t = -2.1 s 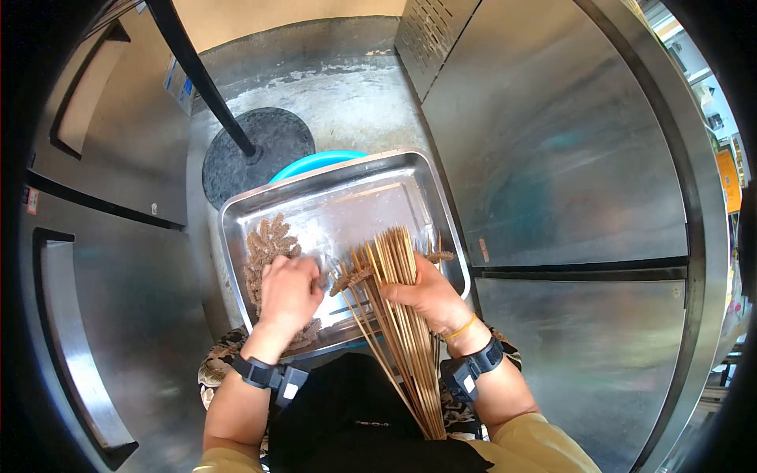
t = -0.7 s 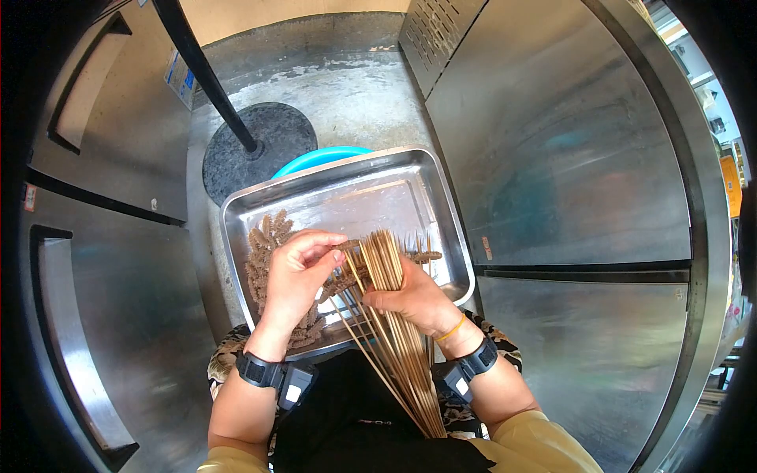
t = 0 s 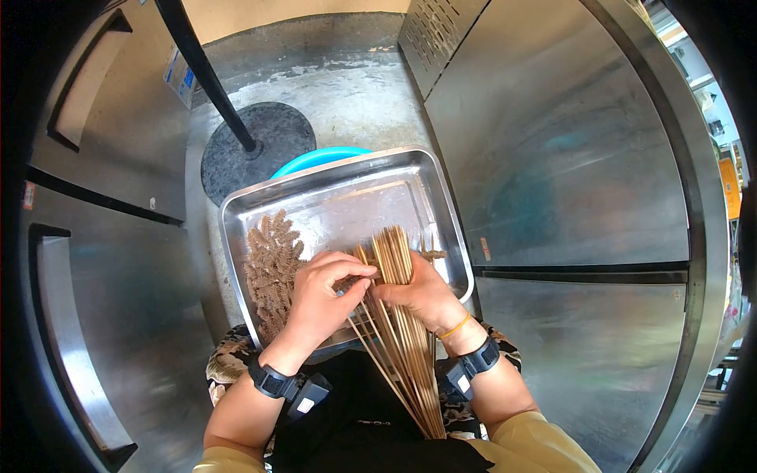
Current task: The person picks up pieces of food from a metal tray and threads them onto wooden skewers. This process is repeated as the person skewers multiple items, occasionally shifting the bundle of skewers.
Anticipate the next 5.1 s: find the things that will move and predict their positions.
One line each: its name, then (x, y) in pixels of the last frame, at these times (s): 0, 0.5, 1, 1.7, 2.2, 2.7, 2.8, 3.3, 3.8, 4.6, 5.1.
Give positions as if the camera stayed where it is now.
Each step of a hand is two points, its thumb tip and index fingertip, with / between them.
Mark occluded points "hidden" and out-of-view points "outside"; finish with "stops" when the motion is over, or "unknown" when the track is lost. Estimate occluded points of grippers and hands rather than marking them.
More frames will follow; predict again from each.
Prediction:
bundle of wooden skewers: (406, 317) (425, 318) (419, 319) (398, 318) (397, 318) (398, 317) (399, 318) (420, 315) (431, 318) (418, 319) (414, 318)
brown ridged food piece: hidden (323, 282) (331, 273) (343, 240) (347, 242) (351, 247) (353, 248) (376, 271) (382, 274) hidden hidden
left hand: (363, 283)/(370, 269) (322, 253)/(325, 250) (318, 278)/(321, 270) (337, 247)/(341, 235) (341, 251)/(344, 239) (346, 256)/(353, 244) (348, 256)/(355, 244) (368, 277)/(376, 267) (304, 266)/(307, 255) (307, 277)/(314, 258) (314, 251)/(318, 236)
right hand: (376, 291)/(375, 258) (403, 288)/(399, 263) (395, 289)/(393, 259) (363, 298)/(361, 268) (362, 299)/(360, 267) (366, 299)/(363, 267) (368, 299)/(366, 268) (389, 290)/(391, 267) (411, 291)/(406, 269) (385, 291)/(383, 270) (382, 294)/(376, 270)

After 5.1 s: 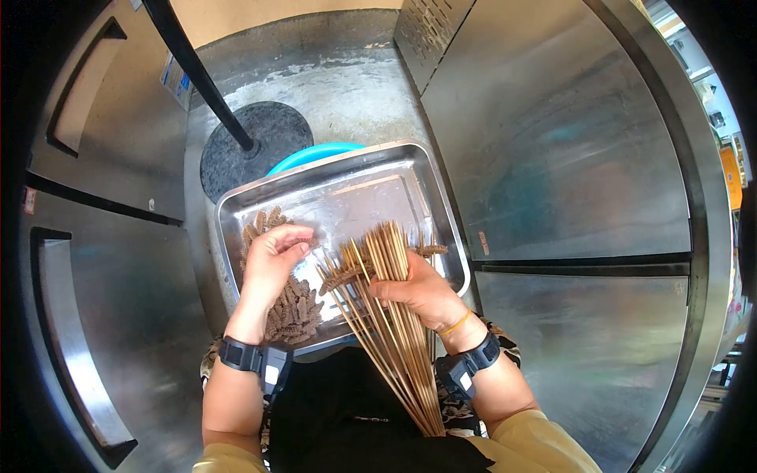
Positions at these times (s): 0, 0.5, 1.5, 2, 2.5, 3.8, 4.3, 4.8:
bundle of wooden skewers: (405, 312) (390, 311) (387, 312) (394, 310) (407, 311) (390, 312) stops
brown ridged food piece: (303, 240) (325, 234) (333, 243) (353, 267) (363, 273) hidden hidden hidden
left hand: (307, 246)/(310, 232) (315, 231)/(327, 226) (324, 237)/(333, 233) (353, 266)/(358, 266) (301, 243)/(296, 232) (318, 241)/(323, 225) (325, 244)/(326, 221) (326, 242)/(326, 221)
right hand: (372, 288)/(367, 264) (353, 291)/(354, 260) (351, 292)/(350, 258) (361, 287)/(359, 259) (383, 288)/(378, 266) (352, 292)/(352, 259) stops

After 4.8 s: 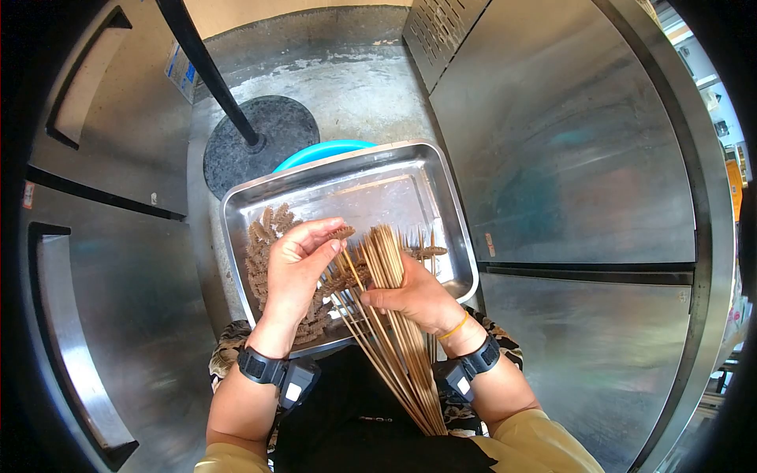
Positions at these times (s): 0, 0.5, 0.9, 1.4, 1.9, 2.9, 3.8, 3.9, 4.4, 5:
bundle of wooden skewers: (399, 315) (397, 315) (401, 314) (402, 314) (404, 314) (403, 314) (419, 312) (422, 311) (425, 315) (402, 312)
brown ridged food piece: (342, 232) (343, 232) (349, 238) (352, 237) (348, 232) (350, 236) (380, 271) (384, 276) (384, 276) hidden
left hand: (339, 243)/(340, 221) (339, 243)/(341, 223) (339, 247)/(344, 230) (345, 247)/(346, 230) (343, 243)/(343, 225) (342, 246)/(341, 232) (379, 277)/(385, 265) (367, 264)/(370, 250) (294, 257)/(296, 241) (337, 236)/(336, 216)
right hand: (362, 296)/(363, 260) (360, 297)/(359, 260) (366, 297)/(364, 262) (368, 295)/(368, 264) (370, 295)/(369, 261) (368, 297)/(368, 262) (390, 283)/(392, 255) (396, 282)/(397, 251) (403, 290)/(395, 259) (371, 292)/(369, 259)

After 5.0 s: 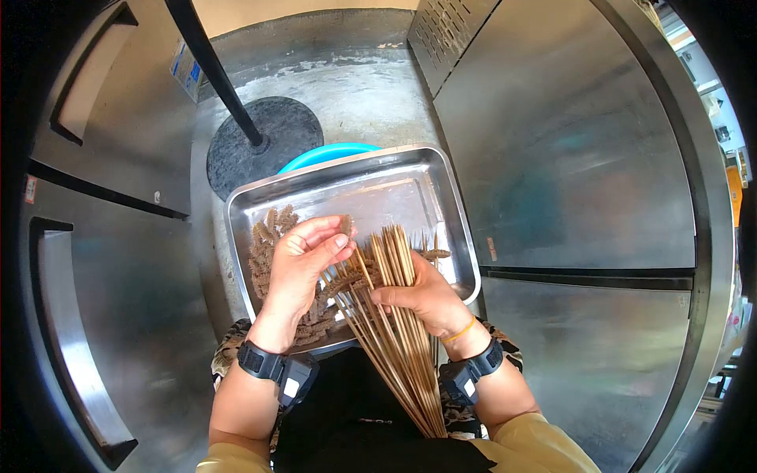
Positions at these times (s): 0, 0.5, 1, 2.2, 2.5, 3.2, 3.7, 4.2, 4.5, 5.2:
bundle of wooden skewers: (406, 315) (406, 315) (407, 315) (425, 318) (424, 317) (406, 315) stops
brown ridged food piece: (345, 226) (355, 238) (360, 250) (382, 281) hidden hidden hidden hidden hidden hidden
brown ridged food piece: hidden hidden hidden hidden (321, 238) (330, 232) (338, 234) (350, 232) (343, 223) (350, 227)
left hand: (342, 238)/(341, 219) (353, 249)/(351, 230) (356, 261)/(360, 244) (307, 248)/(309, 234) (323, 243)/(320, 233) (333, 242)/(339, 213) (339, 240)/(346, 212) (347, 238)/(345, 225) (335, 224)/(341, 220) (338, 228)/(348, 218)
right hand: (375, 294)/(374, 261) (374, 293)/(375, 255) (375, 296)/(376, 259) (402, 298)/(391, 270) (400, 295)/(392, 270) (382, 293)/(374, 262) (371, 296)/(370, 262) (376, 291)/(377, 257) stops

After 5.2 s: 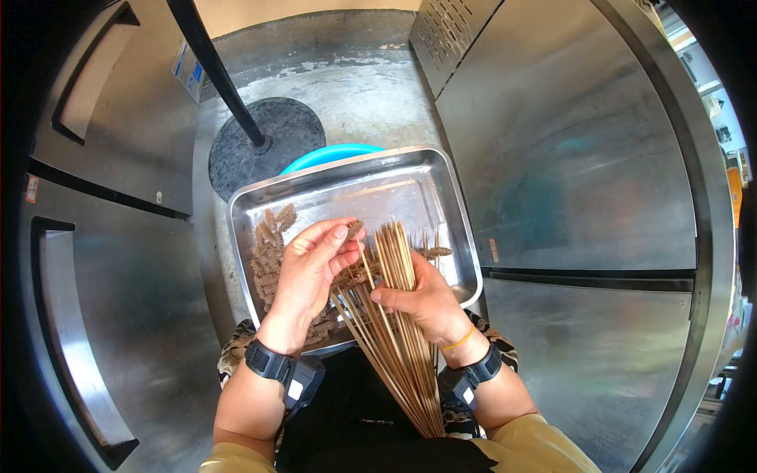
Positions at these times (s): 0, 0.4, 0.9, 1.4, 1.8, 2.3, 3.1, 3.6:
bundle of wooden skewers: (407, 315) (406, 315) (417, 314) (421, 318) (423, 320) (431, 320) (412, 317) (409, 319)
brown ridged food piece: (354, 228) (357, 229) (376, 251) (383, 269) (380, 279) hidden hidden hidden
left hand: (341, 229)/(351, 219) (344, 229)/(352, 222) (375, 260)/(380, 250) (384, 274)/(386, 261) (298, 234)/(294, 211) (306, 243)/(307, 232) (330, 230)/(340, 218) (340, 233)/(351, 224)
right hand: (374, 294)/(377, 259) (372, 294)/(378, 258) (386, 293)/(387, 257) (401, 299)/(392, 264) (399, 302)/(398, 274) (402, 303)/(404, 277) (378, 299)/(381, 270) (374, 301)/(380, 273)

